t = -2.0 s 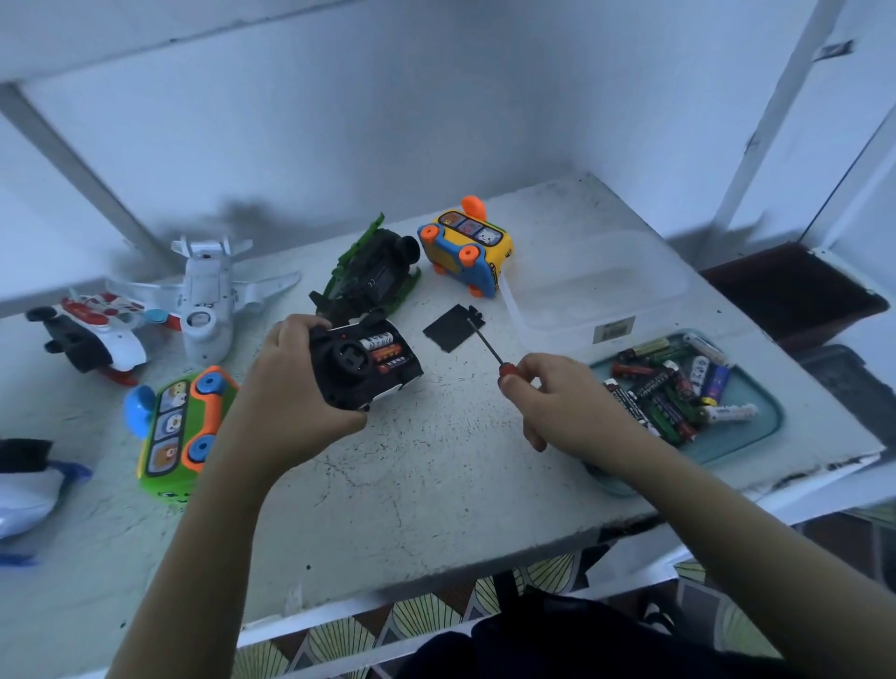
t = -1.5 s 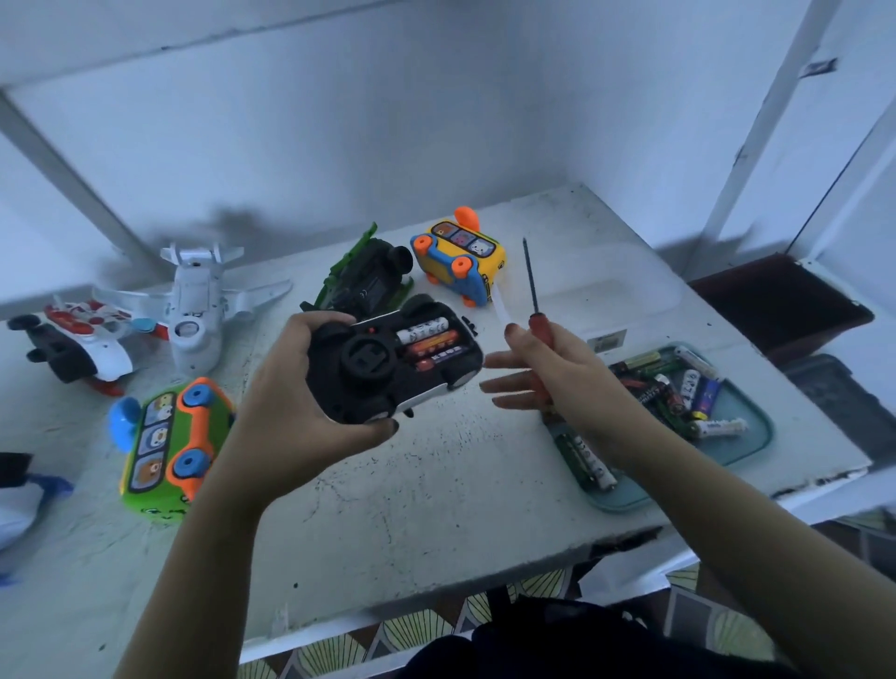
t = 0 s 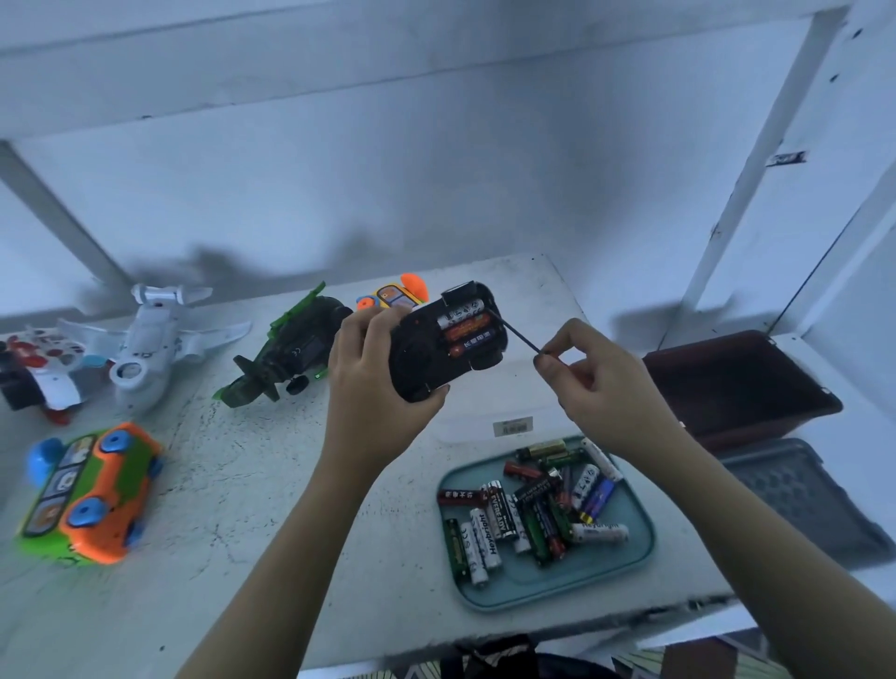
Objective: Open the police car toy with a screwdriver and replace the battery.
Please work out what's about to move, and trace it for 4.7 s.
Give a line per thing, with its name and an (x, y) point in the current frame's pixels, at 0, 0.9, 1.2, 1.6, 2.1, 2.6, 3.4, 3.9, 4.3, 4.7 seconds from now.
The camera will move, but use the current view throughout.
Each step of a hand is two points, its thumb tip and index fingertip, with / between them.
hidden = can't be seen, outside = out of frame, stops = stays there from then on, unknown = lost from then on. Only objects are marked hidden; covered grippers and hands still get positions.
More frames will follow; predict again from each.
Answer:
black and white police car toy: (442, 340) (466, 324) (471, 322) (472, 308) (449, 320) (451, 314) (442, 319) (444, 318) (442, 315) (452, 320)
red-handled screwdriver: (540, 353) (532, 356) (516, 358) (504, 357) (535, 378) (539, 351) (545, 343) (530, 362) (535, 342) (539, 342)
white battery: (461, 314) (478, 299) (479, 298) (477, 285) (480, 329) (460, 371) stops
orange battery: (466, 328) (486, 312) (486, 310) (486, 295) (464, 309) (471, 316) (464, 313) (454, 407) stops
black and red battery: (472, 343) (495, 325) (495, 323) (495, 306) (484, 316) (472, 326) (471, 324) (466, 321) (468, 315) (476, 322)
left hand: (445, 383)/(407, 308) (466, 362)/(433, 294) (466, 364)/(435, 300) (464, 349)/(433, 290) (430, 355)/(413, 293) (407, 343)/(426, 293) (433, 358)/(408, 293) (429, 353)/(407, 293) (437, 356)/(401, 292) (435, 358)/(412, 291)
right hand: (538, 355)/(552, 367) (531, 359)/(542, 369) (508, 357)/(520, 365) (504, 360)/(499, 373) (532, 380)/(529, 399) (543, 348)/(533, 367) (546, 349)/(543, 366) (534, 359)/(527, 377) (538, 344)/(532, 362) (541, 344)/(535, 361)

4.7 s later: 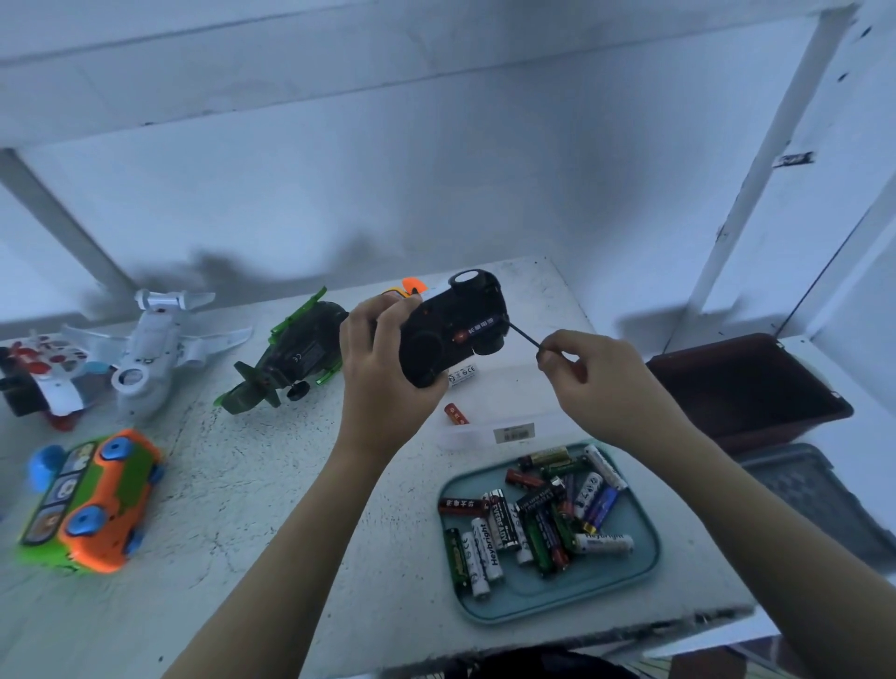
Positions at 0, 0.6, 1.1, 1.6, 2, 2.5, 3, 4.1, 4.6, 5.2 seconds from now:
black and white police car toy: (452, 326) (458, 331) (456, 321) (444, 335) (439, 332) (329, 375) (319, 463) (337, 486) stops
red-handled screwdriver: (540, 349) (524, 383) (492, 395) (524, 420) (510, 450) (402, 499) (353, 548) (244, 617) stops
black and red battery: (476, 329) (479, 335) (475, 321) (480, 350) (507, 373) stops
dark red battery: (461, 505) (461, 505) (461, 505) (461, 505) (461, 505) (461, 505) hidden (394, 443) (340, 427) (342, 434)
left hand: (436, 365)/(412, 297) (436, 363)/(422, 304) (441, 364)/(418, 302) (417, 374)/(414, 315) (419, 371)/(399, 313) (366, 404)/(282, 391) (374, 490)/(267, 441) (327, 495)/(296, 419) stops
right hand: (543, 350)/(536, 368) (526, 381)/(518, 397) (493, 391)/(496, 407) (531, 406)/(527, 418) (528, 419)/(544, 450) (443, 471)/(444, 473) (384, 492)/(409, 454) (385, 444)/(378, 434) (334, 421)/(333, 412) (338, 448)/(334, 429)

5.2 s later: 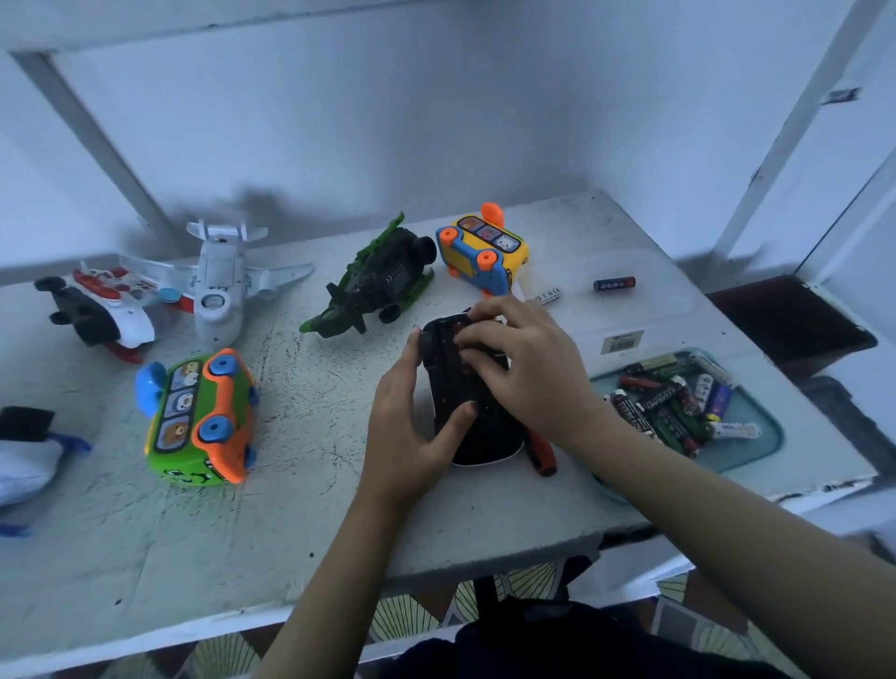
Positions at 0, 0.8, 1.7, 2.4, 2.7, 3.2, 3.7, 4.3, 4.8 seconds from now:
green battery: (589, 453) (589, 453) (546, 345) (497, 344) (478, 344) stops
white battery: (607, 455) (607, 455) (607, 455) hidden hidden hidden (605, 459) (546, 393) (449, 356)
right hand: (467, 351)/(460, 334) (550, 348)/(530, 349) (545, 370)/(537, 333) (495, 369)/(473, 360) (490, 366)/(474, 351) (485, 360)/(500, 310) (589, 443)/(608, 427) (550, 402)/(577, 425) (448, 350)/(471, 358)

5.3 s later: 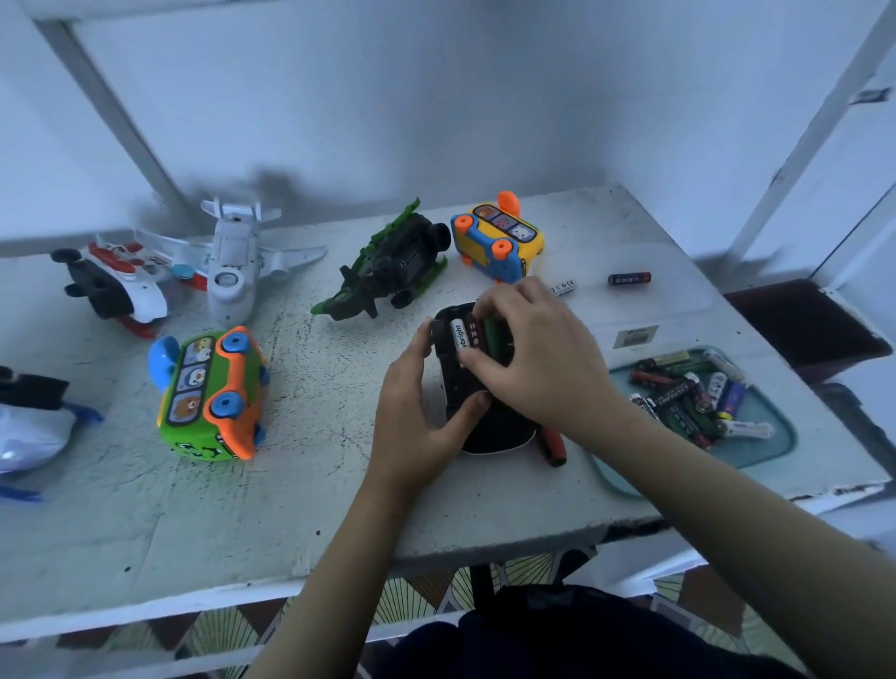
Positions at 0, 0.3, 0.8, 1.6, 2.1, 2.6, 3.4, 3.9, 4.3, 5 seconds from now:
black and white police car toy: (480, 381) (483, 376) (483, 375) (429, 379) (406, 367) stops
black battery cover: hidden hidden hidden (490, 306) (467, 322) (467, 324) (460, 300) (477, 343) (485, 388) (476, 382)
dark red battery: (475, 335) (476, 335) (474, 335) (415, 339) (390, 334) stops
green battery: (493, 336) (493, 334) (491, 332) (438, 330) (407, 329) stops
white battery: (459, 337) (461, 341) (460, 340) (401, 349) (374, 340) stops
left hand: (485, 385)/(433, 319) (486, 385)/(433, 319) (486, 386)/(429, 319) (431, 386)/(372, 322) (405, 379)/(347, 325) (407, 375)/(349, 320) (407, 373)/(351, 322) stops
right hand: (457, 345)/(477, 309) (466, 360)/(500, 284) (466, 353)/(498, 293) (414, 326)/(426, 307) (476, 306)/(464, 297) (471, 312)/(460, 306) (470, 276)/(469, 287) (452, 281)/(454, 276) (464, 329)/(483, 334) (471, 397)/(506, 373)

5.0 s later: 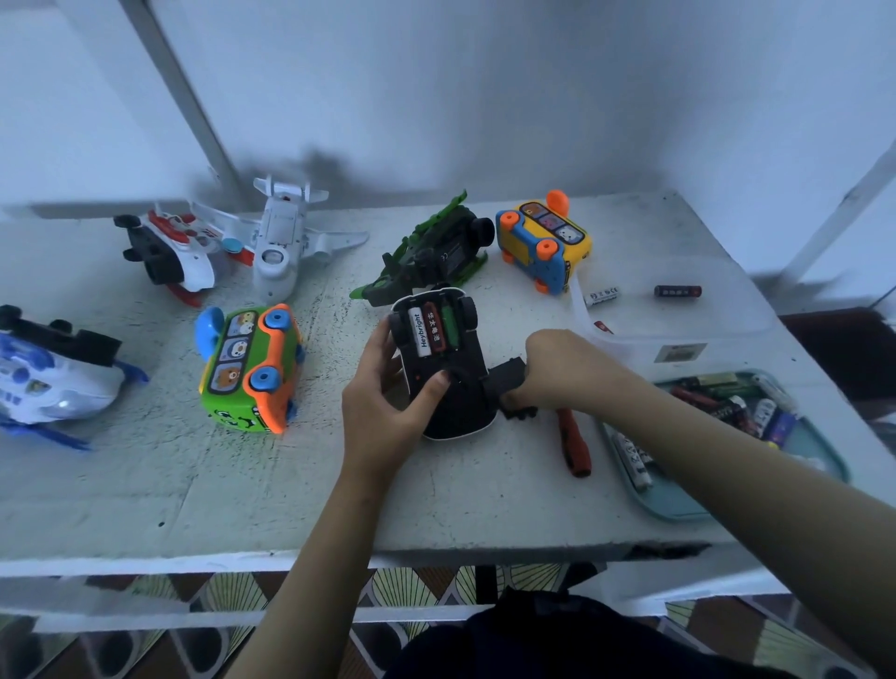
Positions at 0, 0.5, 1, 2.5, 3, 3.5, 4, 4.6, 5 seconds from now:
black battery cover: (508, 382) (514, 366) (478, 299) (435, 327) (435, 328) (438, 327) (438, 326) (448, 323) (451, 322)
clear plastic container: (669, 308) (669, 308) (669, 308) (669, 308) (669, 308) (669, 308) (669, 308) (664, 310) (688, 312)
left hand: (445, 371)/(396, 310) (445, 371)/(394, 310) (451, 371)/(394, 309) (447, 372)/(420, 317) (448, 369)/(422, 321) (447, 373)/(423, 321) (448, 373)/(428, 321) (482, 398)/(432, 316) (485, 398)/(438, 316)
right hand: (501, 397)/(540, 377) (502, 385)/(528, 382) (484, 294)/(498, 283) (451, 322)/(497, 306) (459, 350)/(459, 315) (476, 342)/(451, 309) (478, 347)/(454, 334) (581, 278)/(599, 284) (607, 318)/(625, 332)

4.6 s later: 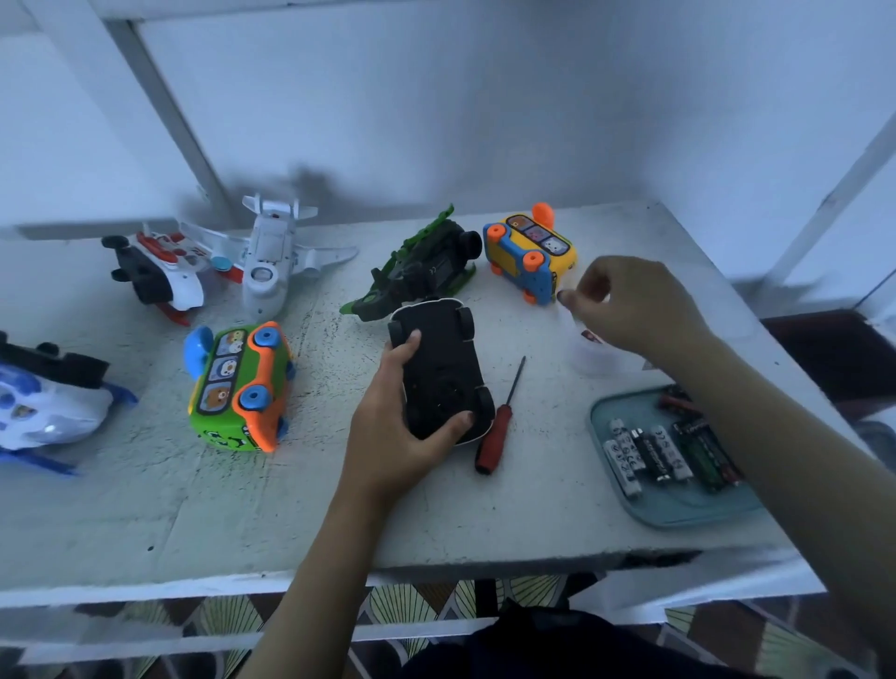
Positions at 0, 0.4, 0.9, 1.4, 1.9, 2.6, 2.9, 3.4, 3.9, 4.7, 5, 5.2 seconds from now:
black and white police car toy: (441, 371) (444, 370) (468, 353) stops
black battery cover: (435, 337) (438, 337) (464, 321) stops
clear plastic container: (647, 319) (670, 320) (676, 318) (664, 312) stops
left hand: (470, 412)/(419, 331) (473, 412)/(425, 331) (490, 396)/(452, 320) (489, 394)/(448, 315) (489, 394)/(450, 313) (488, 394)/(450, 315) (487, 396)/(448, 316) (493, 394)/(450, 315) stops
right hand: (564, 290)/(582, 295) (592, 328)/(610, 342) (583, 313)/(613, 331) (542, 268)/(573, 256) (584, 244)/(579, 236) (557, 285)/(560, 290) (548, 284)/(559, 289) (531, 265)/(531, 275) (495, 337)/(496, 346) (484, 336)/(481, 344) (498, 344)/(493, 347) (497, 349)/(495, 353)

